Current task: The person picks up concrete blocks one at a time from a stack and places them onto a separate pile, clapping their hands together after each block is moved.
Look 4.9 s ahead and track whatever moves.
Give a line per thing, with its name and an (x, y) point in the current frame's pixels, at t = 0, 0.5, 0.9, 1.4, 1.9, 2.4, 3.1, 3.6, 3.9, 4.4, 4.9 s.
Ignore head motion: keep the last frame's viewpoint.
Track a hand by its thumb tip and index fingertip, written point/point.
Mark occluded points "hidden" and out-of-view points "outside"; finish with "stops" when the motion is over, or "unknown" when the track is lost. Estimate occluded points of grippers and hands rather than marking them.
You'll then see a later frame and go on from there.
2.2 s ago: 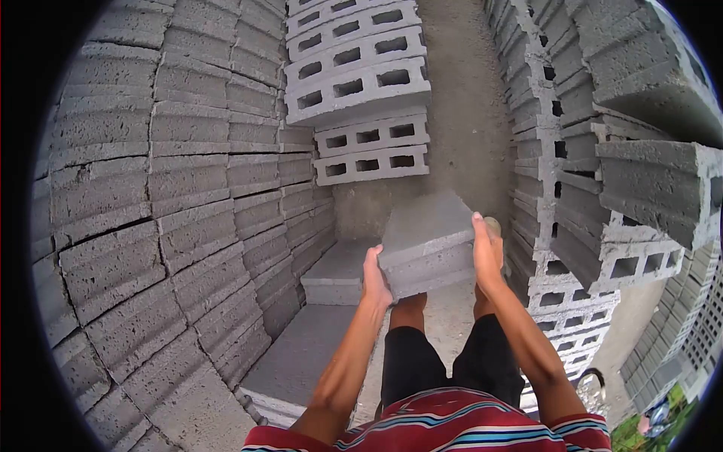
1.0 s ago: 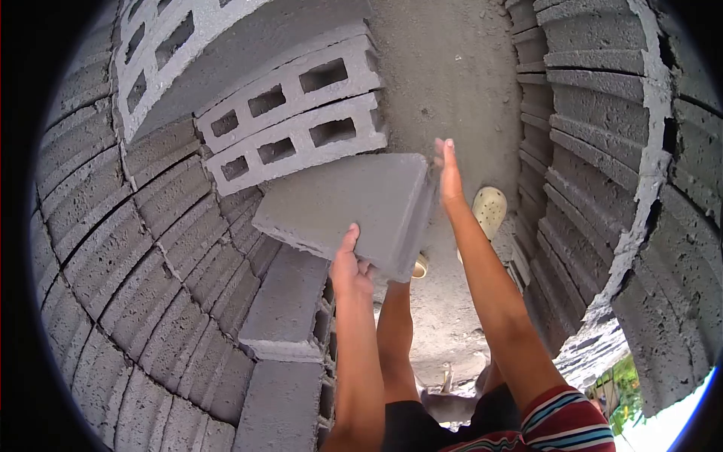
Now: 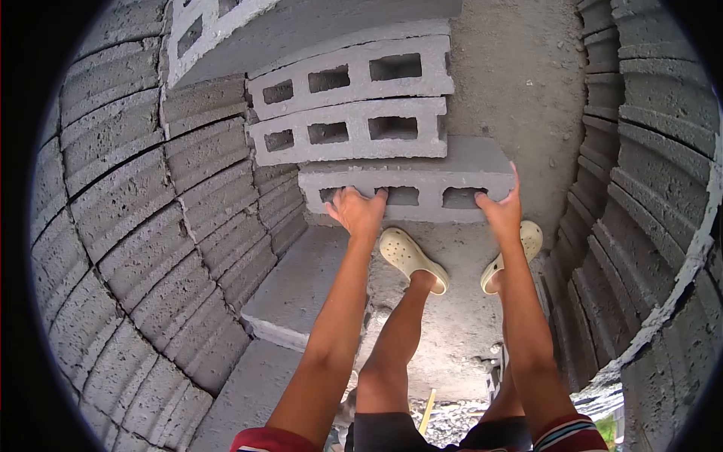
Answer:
gray hollow concrete block: (404, 186) (366, 190) (355, 185) (354, 184) (347, 185) (332, 184) stops
gray hollow concrete block: (251, 395) (251, 395) (251, 395) (251, 395) (251, 395) (251, 395) (251, 395) (269, 395) (273, 396) (276, 389) (310, 398)
left hand: (384, 191)/(361, 194) (340, 196)/(325, 201) (328, 188)/(312, 194) (328, 187)/(311, 195) (323, 183)/(305, 192) (356, 222)/(367, 214) unknown
right hand: (482, 195)/(511, 164) (438, 200)/(473, 168) (419, 186)/(451, 159) (418, 183)/(455, 155) (408, 181)/(444, 159) (380, 240)/(413, 202) unknown

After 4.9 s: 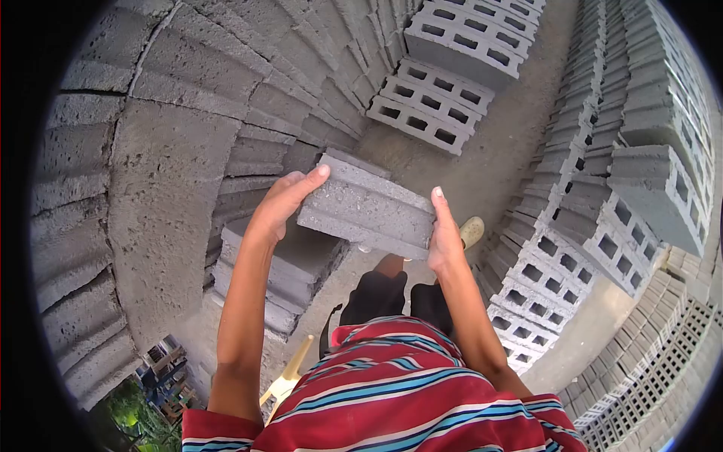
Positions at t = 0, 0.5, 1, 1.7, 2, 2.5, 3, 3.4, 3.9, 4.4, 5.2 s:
gray hollow concrete block: (371, 206) (402, 188) (398, 205) (411, 176) (427, 200) (469, 157) (455, 99) (453, 84) (449, 77) (446, 74) (448, 66)
left hand: (326, 168)/(317, 187) (402, 163)/(377, 171) (336, 193)/(314, 192) (367, 179)/(357, 186) (392, 192)/(380, 197) (459, 129)/(436, 125) (447, 69)/(433, 67) (448, 63)/(435, 60) (444, 58)/(431, 56) (439, 60)/(429, 57) (430, 76)/(426, 81)
right hand: (437, 191)/(418, 196) (488, 183)/(464, 182) (483, 192)/(468, 187) (491, 160)/(486, 180) (526, 180)/(514, 197) (558, 154)/(539, 160) (528, 125)/(513, 122) (514, 105)/(503, 104) (503, 94)/(496, 96) (500, 85)/(492, 88) (523, 112)/(524, 123)

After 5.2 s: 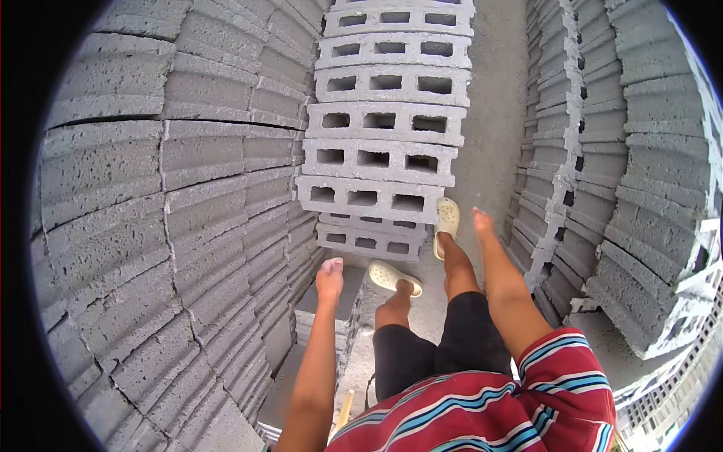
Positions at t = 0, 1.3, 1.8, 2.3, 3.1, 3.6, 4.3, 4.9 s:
gray hollow concrete block: (282, 390) (282, 390) (282, 390) (299, 390) (300, 395) (334, 395) (347, 391) (352, 374)
left hand: (340, 260)/(340, 260) outside outside (264, 450)/(259, 434) (259, 439)/(257, 420) (288, 445)/(292, 426) (317, 435)/(319, 421) (312, 391)/(308, 383)
right hand: (474, 208)/(480, 212) (444, 391)/(440, 378) (381, 424)/(379, 410) (306, 447)/(311, 424) (316, 440)/(319, 425) (365, 434)/(357, 413) (389, 414)/(385, 414) (389, 404)/(388, 394)

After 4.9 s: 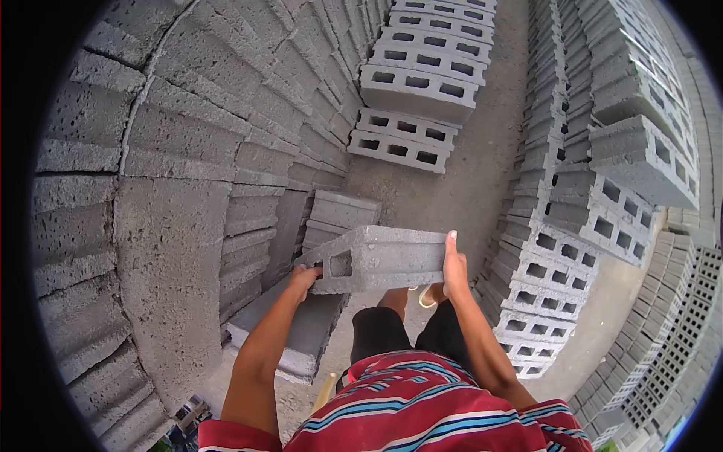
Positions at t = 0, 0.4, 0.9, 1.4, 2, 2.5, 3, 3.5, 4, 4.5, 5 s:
gray hollow concrete block: (378, 258) (396, 246) (437, 150) (419, 141) (406, 136) (408, 131) (405, 129) (405, 127) (407, 112) stops
left hand: (323, 271)/(316, 269) (348, 246)/(342, 248) (418, 134)/(399, 136) (403, 127)/(390, 127) (400, 111)/(385, 109) (399, 107)/(389, 105) (393, 111)/(383, 105) (393, 110)/(383, 105) (404, 141)/(415, 155) (244, 334)/(252, 309) (226, 363)/(238, 353)
right hand: (452, 234)/(437, 252) (484, 190)/(473, 207) (528, 123)/(507, 132) (493, 125)/(473, 130) (474, 132)/(462, 137) (471, 133)/(461, 140) (469, 135)/(461, 143) (464, 132)/(458, 141) (451, 123)/(442, 128) (360, 245)/(364, 239) (306, 354)/(320, 346)

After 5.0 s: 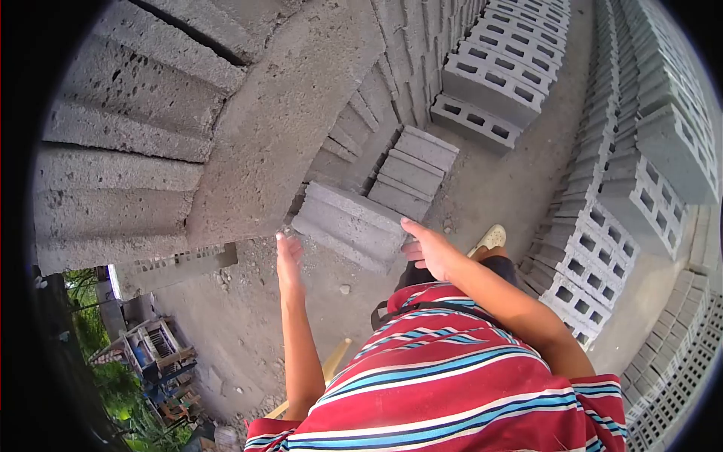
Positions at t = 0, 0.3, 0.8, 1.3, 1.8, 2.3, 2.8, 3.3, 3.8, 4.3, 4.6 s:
gray hollow concrete block: (350, 224) (355, 228) (357, 232) (400, 231) (425, 238) (426, 246) (473, 201) (511, 135) (490, 124) (475, 123) (477, 118)
left hand: (283, 232)/(296, 234) (299, 228)/(307, 215) (298, 225)/(309, 206) (322, 228)/(336, 224) (365, 210)/(364, 211) (368, 230)/(373, 226) (435, 189)/(428, 188) (508, 109)/(488, 108) (483, 106)/(472, 104) (473, 101)/(462, 100) (473, 99)/(462, 97)
right hand: (404, 221)/(406, 234) (419, 215)/(398, 221) (404, 205)/(406, 227) (448, 203)/(430, 212) (477, 216)/(464, 220) (494, 203)/(482, 216) (554, 150)/(540, 174) (576, 141)/(563, 146) (547, 126)/(538, 139) (531, 133)/(524, 144) (532, 126)/(527, 140)

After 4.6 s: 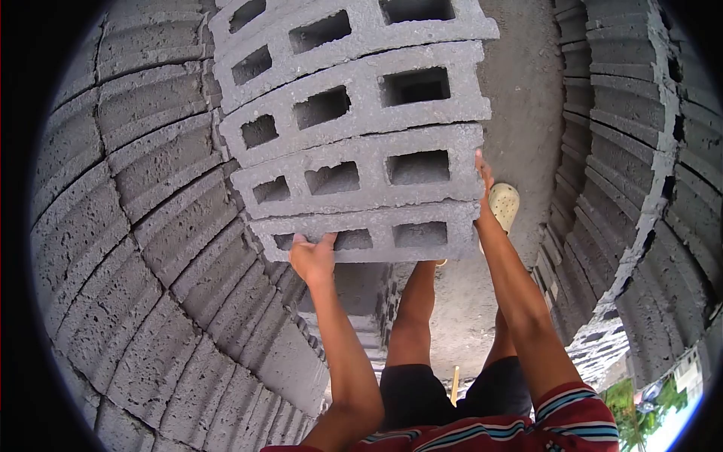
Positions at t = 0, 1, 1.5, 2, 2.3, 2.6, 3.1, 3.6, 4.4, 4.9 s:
left hand: (331, 231)/(314, 235) (336, 244)/(312, 234) (322, 360)/(320, 352) (378, 425)/(381, 420) (318, 425)/(319, 416) outside outside outside (344, 435)/(352, 425) (320, 444)/(315, 428)
right hand: (478, 152)/(478, 162) (490, 200)/(471, 199) (479, 287)/(472, 293) (509, 358)/(510, 355) (524, 393)/(527, 393) (486, 420)/(491, 410) (559, 396)/(561, 393) (451, 424)/(468, 406) (497, 430)/(506, 418) (546, 413)/(549, 408)

